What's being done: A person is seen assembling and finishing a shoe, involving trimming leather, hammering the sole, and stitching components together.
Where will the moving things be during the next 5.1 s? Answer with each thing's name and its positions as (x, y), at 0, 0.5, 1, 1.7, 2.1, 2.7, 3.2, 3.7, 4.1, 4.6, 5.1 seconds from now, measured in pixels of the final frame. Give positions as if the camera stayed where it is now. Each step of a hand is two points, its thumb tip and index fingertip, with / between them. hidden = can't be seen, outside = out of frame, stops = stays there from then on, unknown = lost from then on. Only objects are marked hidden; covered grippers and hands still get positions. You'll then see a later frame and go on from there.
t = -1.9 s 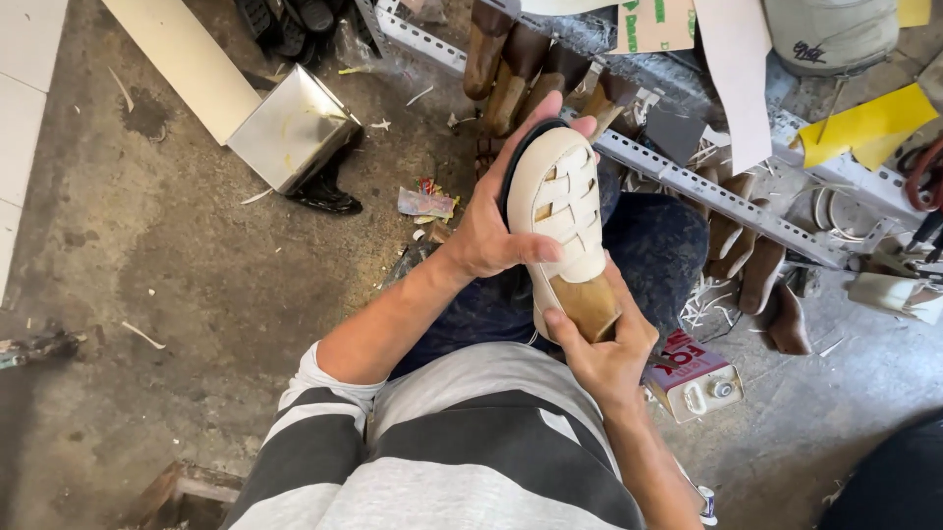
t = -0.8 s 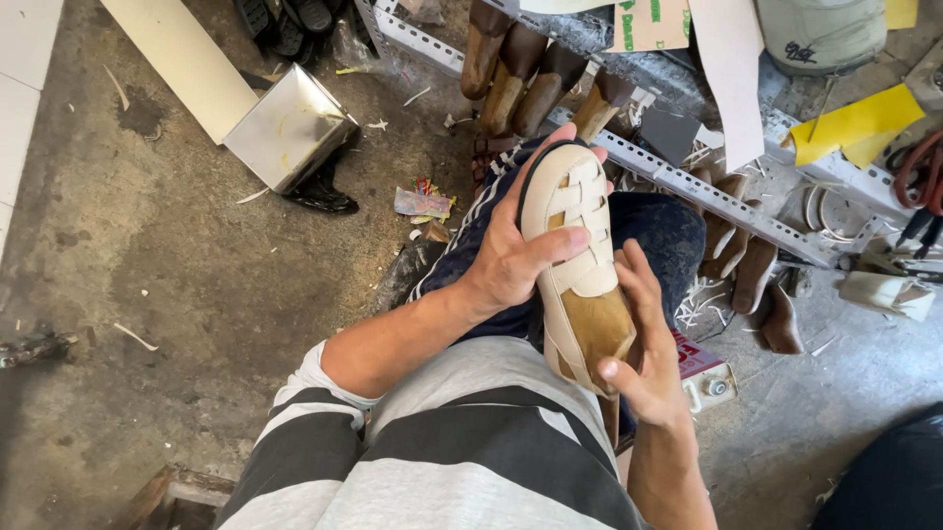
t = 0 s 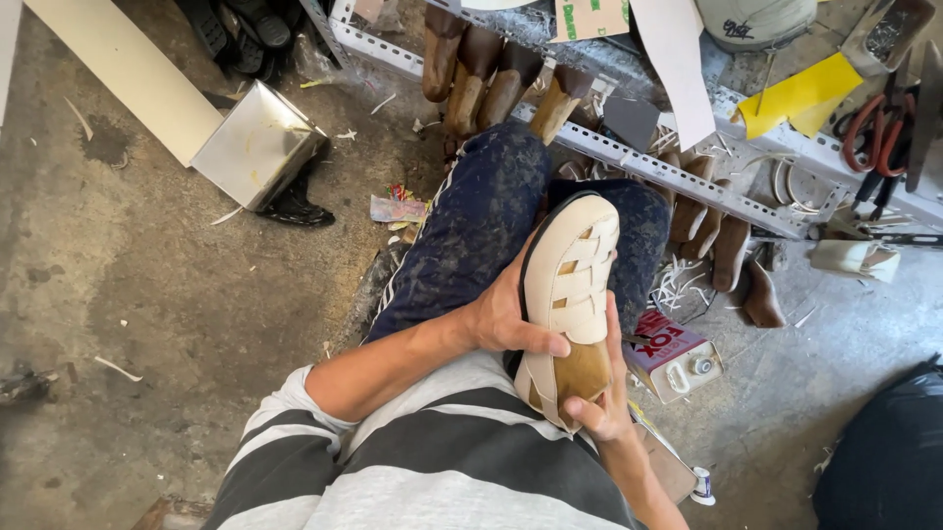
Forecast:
cream woven shoe with black sole on a wooden last: (569, 309) (630, 246) (554, 213) (561, 210) (565, 215) (569, 211) (562, 217) (570, 222) (559, 224) stops
left hand: (565, 344)/(572, 219) (593, 279)/(656, 216) (574, 214)/(654, 219) (582, 210)/(661, 216) (591, 216)/(665, 218) (594, 212)/(668, 218) (592, 213)/(667, 210) (619, 226)/(661, 201) (617, 226)/(652, 200) (617, 223)/(646, 191) (614, 222)/(644, 191)
right hand: (566, 399)/(612, 294) (725, 276)/(753, 217) (877, 45)/(867, 45) unknown

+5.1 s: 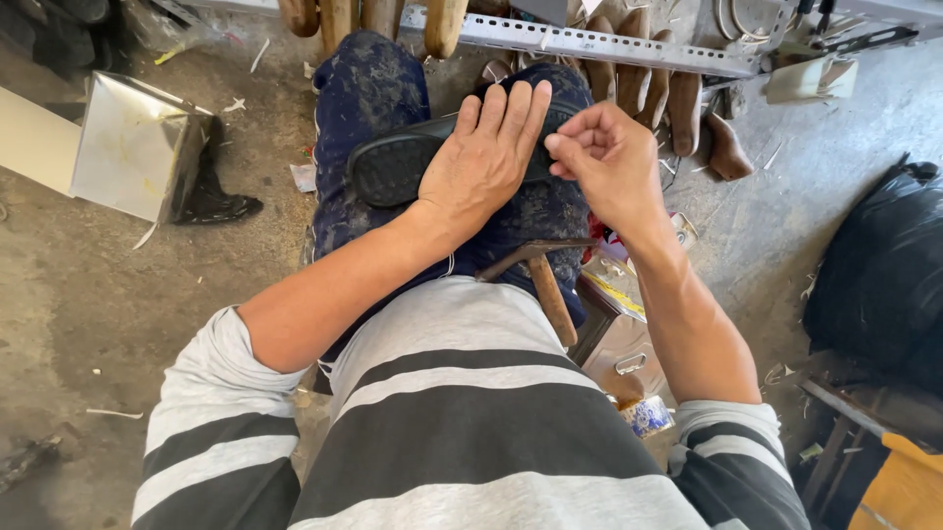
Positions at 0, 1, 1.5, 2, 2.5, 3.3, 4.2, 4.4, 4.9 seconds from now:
cream woven shoe with black sole on a wooden last: (460, 156) (460, 151) (465, 153) (466, 156) (471, 155) (532, 135) (496, 100) stops
cobbler's hammer with wooden handle: (542, 280) (637, 179) (619, 181) (625, 189) (609, 176) (523, 285) (539, 288) stops
left hand: (522, 132)/(543, 84) (513, 126)/(541, 84) (519, 133)/(545, 90) (520, 133)/(546, 91) (521, 138)/(546, 95) (523, 105)/(532, 47) (494, 120)/(453, 21) (513, 97)/(474, 22) (506, 105)/(465, 30)
right hand: (556, 139)/(568, 138) (603, 204)/(631, 163) (592, 211)/(607, 199) (601, 214)/(630, 191) (596, 207)/(609, 179) (547, 251)/(573, 211) (563, 102)/outside (563, 49)/outside (546, 53)/(533, 5)

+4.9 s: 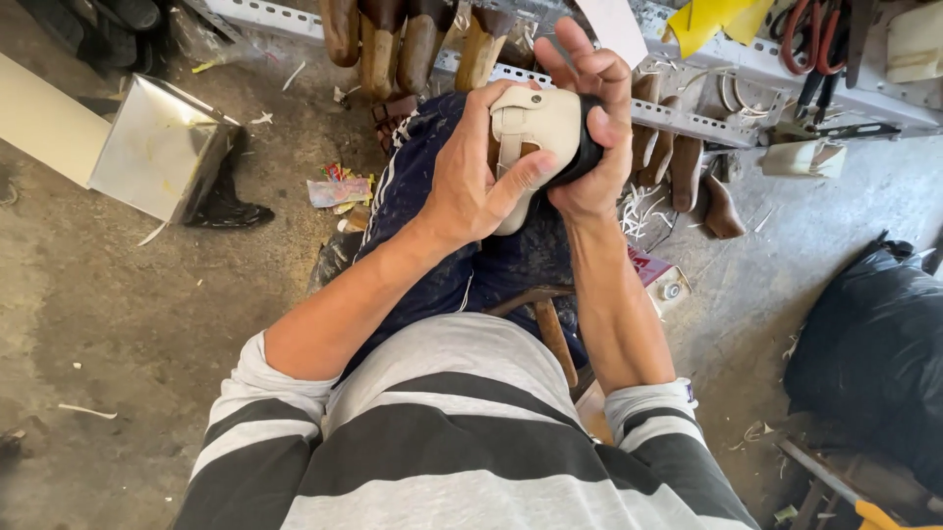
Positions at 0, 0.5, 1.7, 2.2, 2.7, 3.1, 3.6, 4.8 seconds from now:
cream woven shoe with black sole on a wooden last: (542, 147) (536, 166) (531, 247) (531, 229) (542, 244) (530, 260) (537, 223) (539, 263)
thin yellow stick: hidden hidden hidden hidden hidden hidden (688, 226) (650, 386)
left hand: (550, 157)/(516, 85) (546, 190)/(519, 123) (551, 300)/(555, 209) (547, 287)/(540, 166) (548, 291)/(525, 171) (541, 319)/(522, 210) (551, 277)/(518, 141) (574, 305)/(538, 221)
right hand: (591, 115)/(583, 72) (612, 87)/(524, 83) (554, 306)/(599, 216) (548, 296)/(576, 232) (690, 48)/(690, 40) outside (674, 224)/(662, 194) (649, 406)/(620, 363)

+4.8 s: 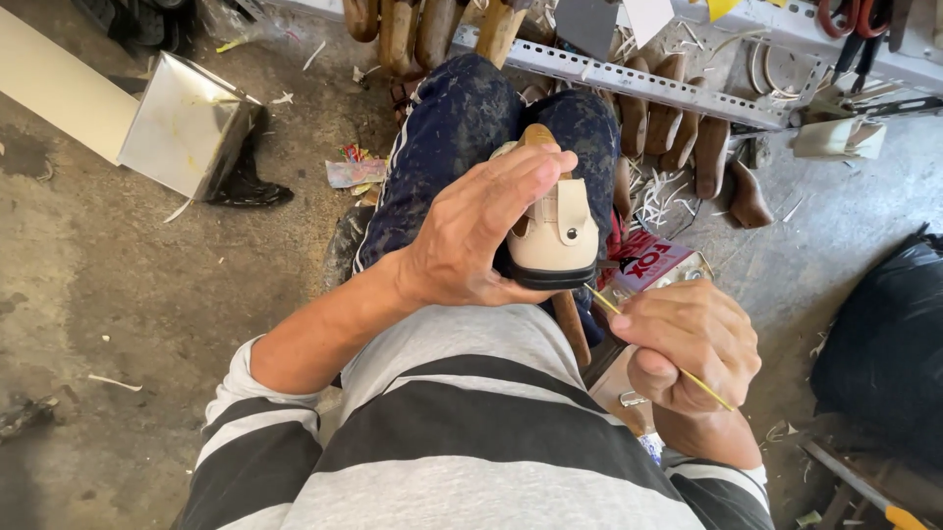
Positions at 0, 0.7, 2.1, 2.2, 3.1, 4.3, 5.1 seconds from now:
cream woven shoe with black sole on a wooden last: (548, 221) (537, 220) (490, 194) (488, 195) (500, 169) stops
thin yellow stick: (659, 346) (639, 320) (568, 254) (563, 257) (593, 164) (534, 229) (583, 177)
left hand: (584, 269)/(547, 171) (569, 277)/(532, 171) (466, 277)/(423, 166) (464, 273)/(422, 168) (447, 216)/(468, 174) (455, 211)/(508, 207) (460, 207)/(510, 204)
right hand: (657, 363)/(629, 326) (633, 328)/(606, 302) (575, 246)/(538, 242) (572, 248)/(535, 243) (563, 203)/(566, 163) (530, 229)/(518, 224) (534, 210)/(559, 166)

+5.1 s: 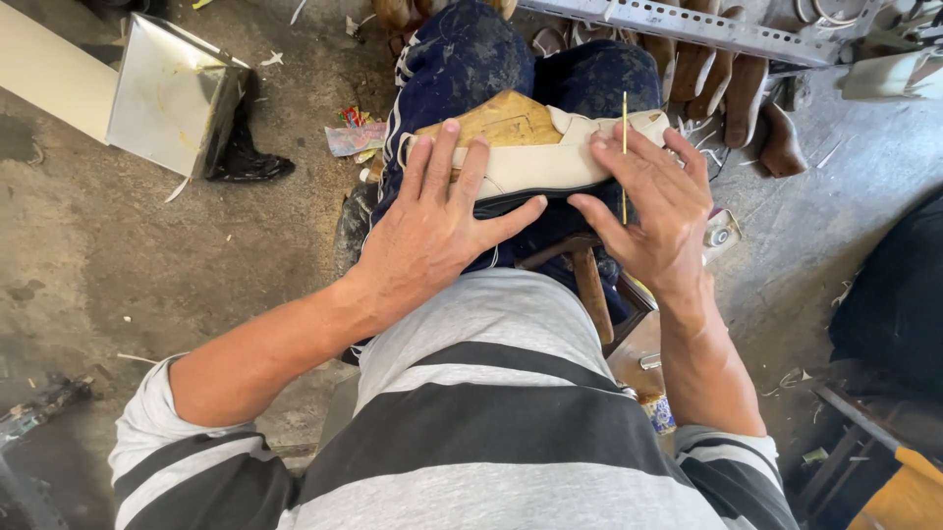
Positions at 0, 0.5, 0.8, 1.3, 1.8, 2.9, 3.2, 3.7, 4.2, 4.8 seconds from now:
cream woven shoe with black sole on a wooden last: (533, 153) (540, 152) (541, 149) (539, 148) (542, 149) (555, 145) (557, 142) (558, 145) (616, 173) (615, 214)
thin yellow stick: (625, 158) (643, 159) (618, 220) (648, 209) (663, 202) (723, 183) (748, 162) (724, 161) (773, 174) (706, 231)
left hand: (484, 196)/(541, 194) (480, 188)/(561, 191) (484, 190)/(563, 192) (483, 191)/(562, 191) (465, 184)/(565, 193) (469, 184)/(552, 191) (474, 181)/(549, 191) (474, 178)/(546, 190) (495, 183)/(530, 132) (639, 291)/(627, 173)
right hand: (567, 196)/(596, 146) (596, 195)/(620, 144) (626, 230)/(598, 213) (651, 207)/(624, 201) (680, 194)/(643, 195) (752, 184)/(699, 179) (775, 160)/(717, 163) (755, 160)/(705, 157) (688, 236)/(744, 162) (642, 285)/(673, 219)

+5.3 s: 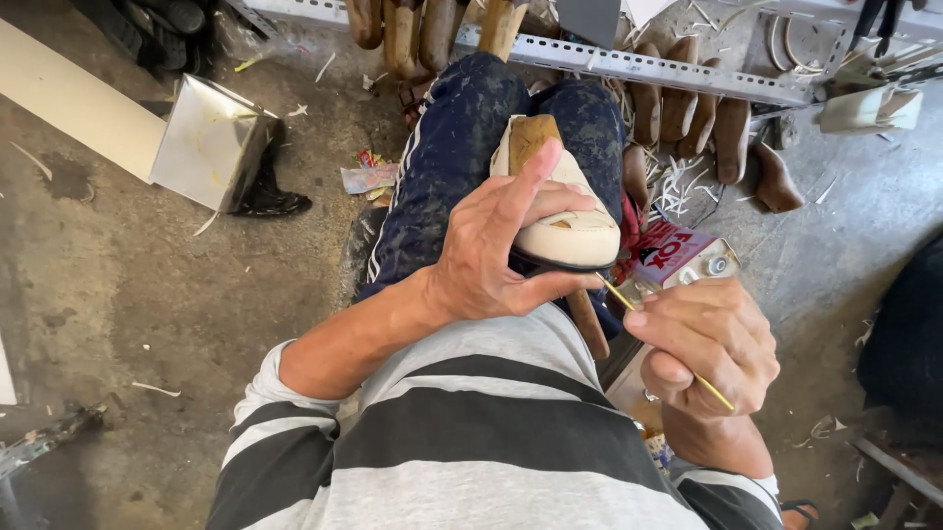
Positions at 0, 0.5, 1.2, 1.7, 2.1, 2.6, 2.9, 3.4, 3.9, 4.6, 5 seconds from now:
cream woven shoe with black sole on a wooden last: (553, 199) (548, 195) (542, 195) (544, 191) (547, 188) (554, 184) (557, 182) (559, 181) (560, 180) (548, 186) (529, 184)
thin yellow stick: (667, 344) (647, 341) (623, 327) (655, 322) (675, 316) (667, 327) (650, 324) (631, 315) (687, 319) (641, 311) (599, 306)
left hand: (602, 283)/(548, 159) (603, 275)/(551, 167) (599, 279)/(553, 167) (595, 273)/(541, 161) (603, 269)/(546, 155) (624, 270)/(590, 160) (652, 272)/(634, 167) (652, 276)/(645, 162) (648, 261)/(617, 159) (574, 270)/(514, 155) (530, 270)/(463, 163)
right hand: (669, 368)/(643, 322) (640, 360)/(620, 319) (608, 339)/(597, 308) (656, 336)/(631, 304) (680, 325)/(648, 301) (666, 341)/(646, 310) (633, 331)/(627, 306) (617, 316)/(619, 300) (682, 331)/(665, 305) (658, 322)/(613, 298) (621, 315)/(573, 296)

